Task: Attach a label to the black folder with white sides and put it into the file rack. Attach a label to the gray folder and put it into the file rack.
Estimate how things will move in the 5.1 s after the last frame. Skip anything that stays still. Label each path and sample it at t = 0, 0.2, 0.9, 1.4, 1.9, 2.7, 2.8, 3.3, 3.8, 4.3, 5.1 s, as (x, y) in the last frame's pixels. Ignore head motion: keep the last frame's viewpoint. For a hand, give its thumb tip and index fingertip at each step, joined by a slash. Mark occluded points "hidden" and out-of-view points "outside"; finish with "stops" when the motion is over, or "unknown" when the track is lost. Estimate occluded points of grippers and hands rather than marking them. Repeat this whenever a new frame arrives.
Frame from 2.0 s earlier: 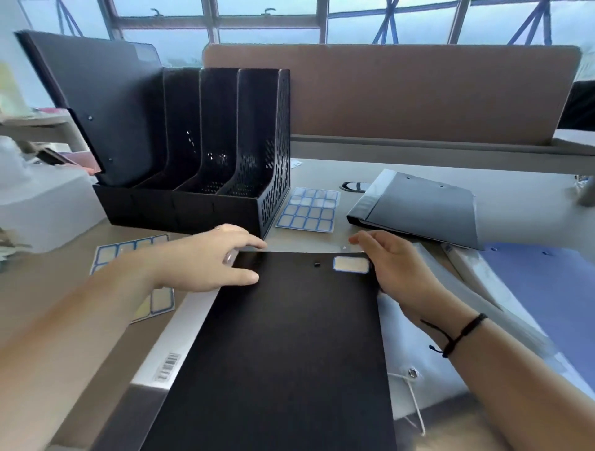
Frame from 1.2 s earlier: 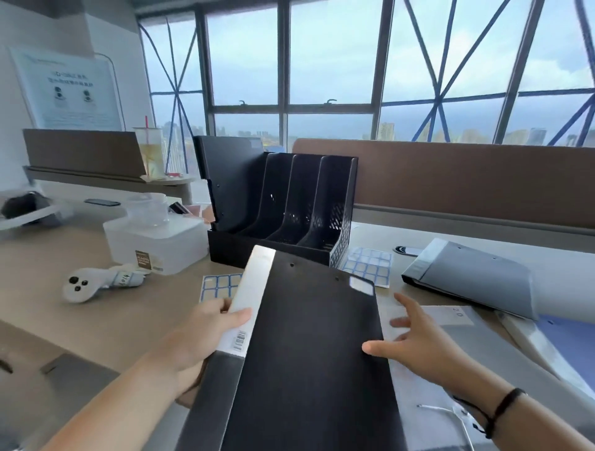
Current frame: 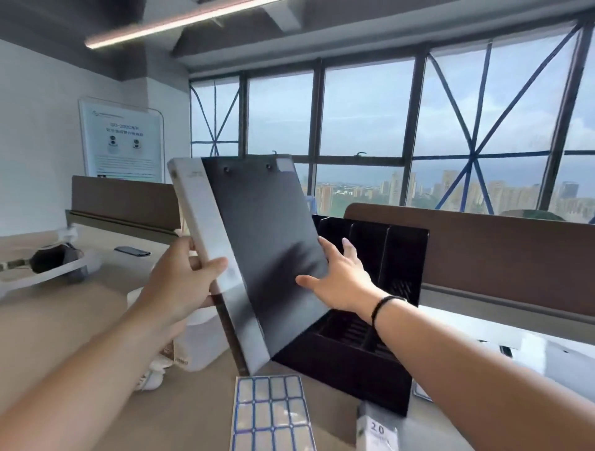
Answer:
black folder with white spine: (256, 251) (243, 213) (281, 243) (281, 252) stops
label sheet with exposed yellow backing: (271, 428) (271, 428) (271, 428) (271, 428) (271, 428) (271, 428) (271, 428) (271, 428) (271, 428) (271, 428) (279, 448)
left hand: (222, 260)/(213, 250) (227, 224)/(211, 211) (272, 255)/(260, 254) (268, 277)/(254, 280) (377, 378)/(378, 386) outside outside outside outside outside/(278, 425) outside
right hand: (296, 277)/(320, 235) (271, 272)/(289, 240) (259, 297)/(290, 265) (273, 304)/(286, 277) (392, 375)/(388, 336) outside outside outside outside outside outside/(307, 429)

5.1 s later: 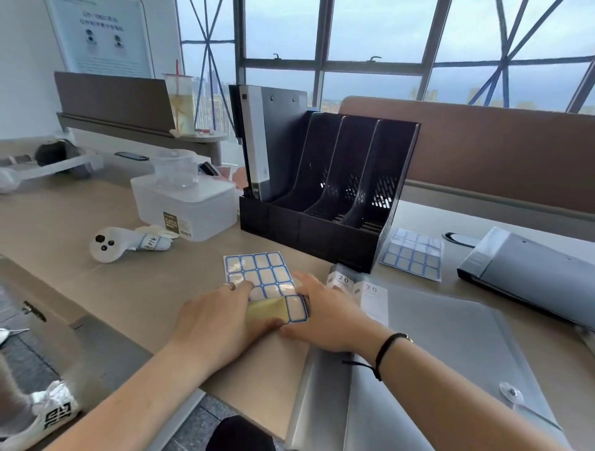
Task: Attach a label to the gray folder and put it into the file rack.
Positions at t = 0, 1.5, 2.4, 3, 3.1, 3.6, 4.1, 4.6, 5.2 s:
label sheet with exposed yellow backing: (265, 286) (425, 280) (425, 279) (423, 279) (422, 279) (426, 281) (414, 283) (397, 272) (290, 277)
small blue-bordered label: (296, 309) (459, 305) (446, 313) (450, 312) (450, 313) (440, 318) (432, 312) (465, 290) (455, 293)
left hand: (284, 316)/(253, 288) (471, 308)/(474, 300) (459, 310)/(471, 308) (470, 308)/(475, 313) (470, 302)/(472, 313) (451, 284)/(463, 288) (425, 275)/(434, 284) (412, 267)/(421, 274) (267, 273)/(272, 268)
right hand: (277, 327)/(285, 270) (466, 303)/(479, 286) (459, 310)/(463, 299) (462, 310)/(471, 306) (467, 308)/(472, 307) (464, 310)/(468, 314) (447, 320)/(451, 321) (485, 302)/(496, 300) (473, 304)/(479, 302)

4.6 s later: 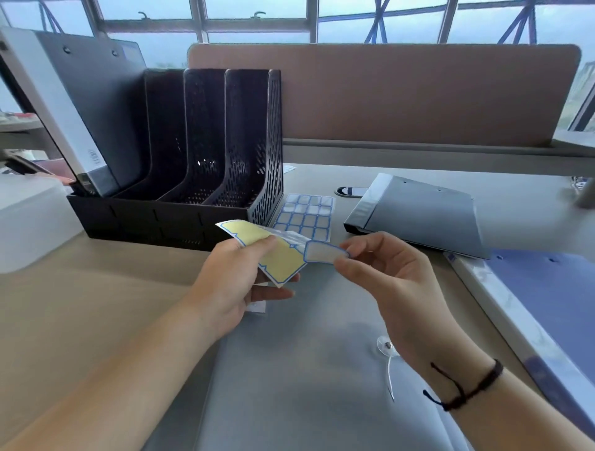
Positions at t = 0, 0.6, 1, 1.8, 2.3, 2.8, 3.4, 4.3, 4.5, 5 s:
gray translucent folder with string clasp: (311, 358) (311, 358) (311, 358) (258, 384) (235, 396) (227, 406) (225, 394) (229, 399) stops
label sheet with exposed yellow backing: (271, 246) (151, 285) (66, 295) (103, 275) stops
small blue-bordered label: (324, 253) (326, 258) (316, 270) (313, 249) (341, 264) (327, 282) (322, 287) (312, 311) stops
small blue-bordered label: hidden (127, 269) (99, 280) (26, 310) hidden hidden hidden hidden hidden hidden
left hand: (276, 238)/(289, 244) (101, 292)/(111, 283) (25, 312)/(2, 305) (266, 304)/(246, 265) (292, 309)/(281, 268) (279, 341)/(245, 305) (263, 322)/(273, 323) (272, 325)/(302, 296) stops
right hand: (337, 264)/(347, 259) (340, 264)/(343, 261) (372, 239)/(335, 265) (384, 229)/(324, 256) (356, 258)/(360, 266) (335, 275)/(344, 283) (330, 286)/(339, 293) (316, 308)/(323, 315) (317, 305)/(326, 314) (317, 302)/(323, 311)

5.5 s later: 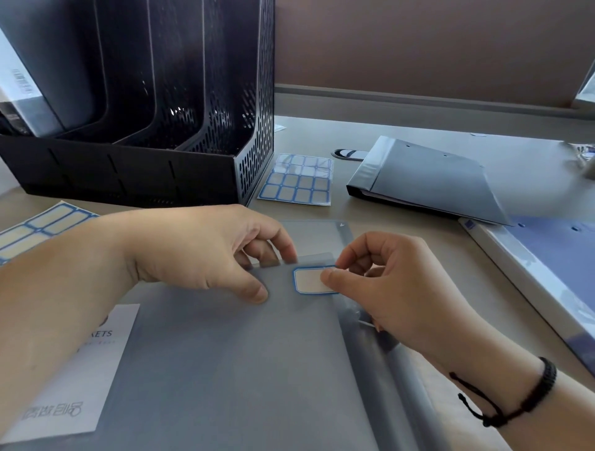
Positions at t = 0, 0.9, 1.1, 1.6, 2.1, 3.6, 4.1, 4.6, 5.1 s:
gray translucent folder with string clasp: (209, 398) (213, 408) (215, 408) (209, 398) (209, 396) (220, 366) (231, 293) outside outside
small blue-bordered label: (317, 281) (332, 289) (332, 285) (324, 279) (322, 275) (293, 205) (322, 88) outside outside
left hand: (270, 301)/(301, 264) (271, 305)/(308, 271) (274, 302)/(309, 268) (267, 300)/(300, 261) (267, 301)/(302, 261) (231, 228)/(245, 211) (81, 218)/(96, 201) outside outside
right hand: (321, 271)/(340, 270) (295, 314)/(313, 275) (292, 288)/(325, 283) (329, 258)/(303, 262) (321, 268)/(301, 259) (318, 304)/(306, 282) (346, 221)/(330, 205) (185, 95)/(228, 72) (66, 168)/(88, 150)

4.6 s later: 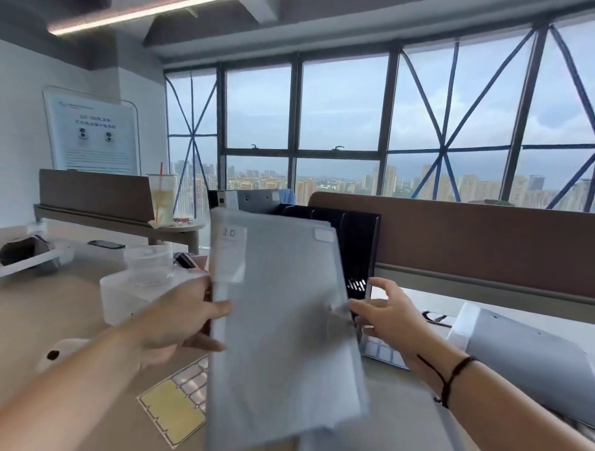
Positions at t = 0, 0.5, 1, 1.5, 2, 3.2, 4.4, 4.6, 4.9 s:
gray translucent folder with string clasp: (279, 321) (222, 193) (252, 219) (254, 239) (250, 236) stops
label sheet with exposed yellow backing: (191, 392) (191, 392) (191, 392) (191, 392) (191, 392) (232, 407) (218, 431) outside (354, 429)
small blue-bordered label: (324, 234) (240, 126) (271, 164) (283, 198) (277, 199) stops
left hand: (235, 305)/(243, 292) (202, 199)/(194, 198) (239, 215)/(228, 213) (245, 255)/(229, 267) (323, 325)/(305, 337) (278, 412)/(269, 380) (257, 405)/(240, 376) (297, 450)/(277, 391) (324, 415)/(300, 361)
right hand: (346, 303)/(363, 282) (276, 332)/(280, 317) (331, 388)/(322, 385) (348, 400)/(341, 399) (400, 407)/(396, 390) outside/(410, 433) (304, 397)/(313, 387) (289, 414)/(304, 389) (393, 412)/(388, 367)

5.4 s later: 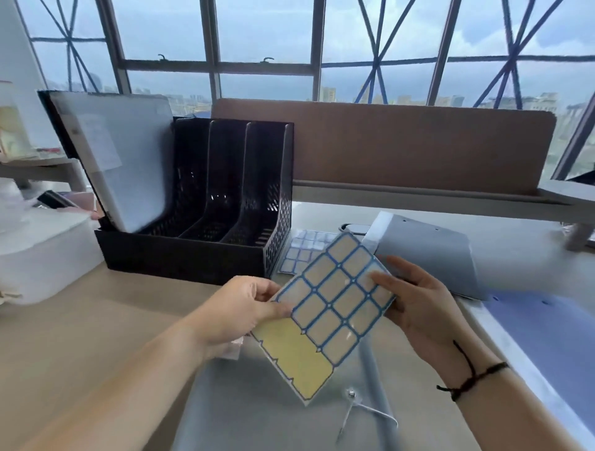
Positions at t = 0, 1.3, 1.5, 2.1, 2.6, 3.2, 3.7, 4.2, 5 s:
label sheet with exposed yellow backing: (324, 314) (329, 325) (330, 325) (330, 322) (330, 324) (327, 331) (313, 323) (137, 332) (126, 349)
small blue-bordered label: (294, 294) (312, 325) (313, 323) (316, 325) (317, 324) (315, 324) (297, 334) (313, 299) (297, 323)
left hand: (291, 312)/(295, 307) (321, 331)/(328, 314) (318, 329)/(328, 317) (318, 314)/(332, 315) (319, 302)/(333, 313) (316, 303)/(327, 314) (294, 292)/(303, 307) (126, 288)/(125, 305) (218, 319)/(213, 310)
right hand: (372, 275)/(380, 259) (319, 314)/(322, 300) (320, 315)/(322, 301) (322, 316)/(324, 304) (326, 313)/(331, 309) (328, 307)/(330, 318) (302, 335)/(309, 338) (323, 324)/(323, 300) (317, 340)/(309, 323)

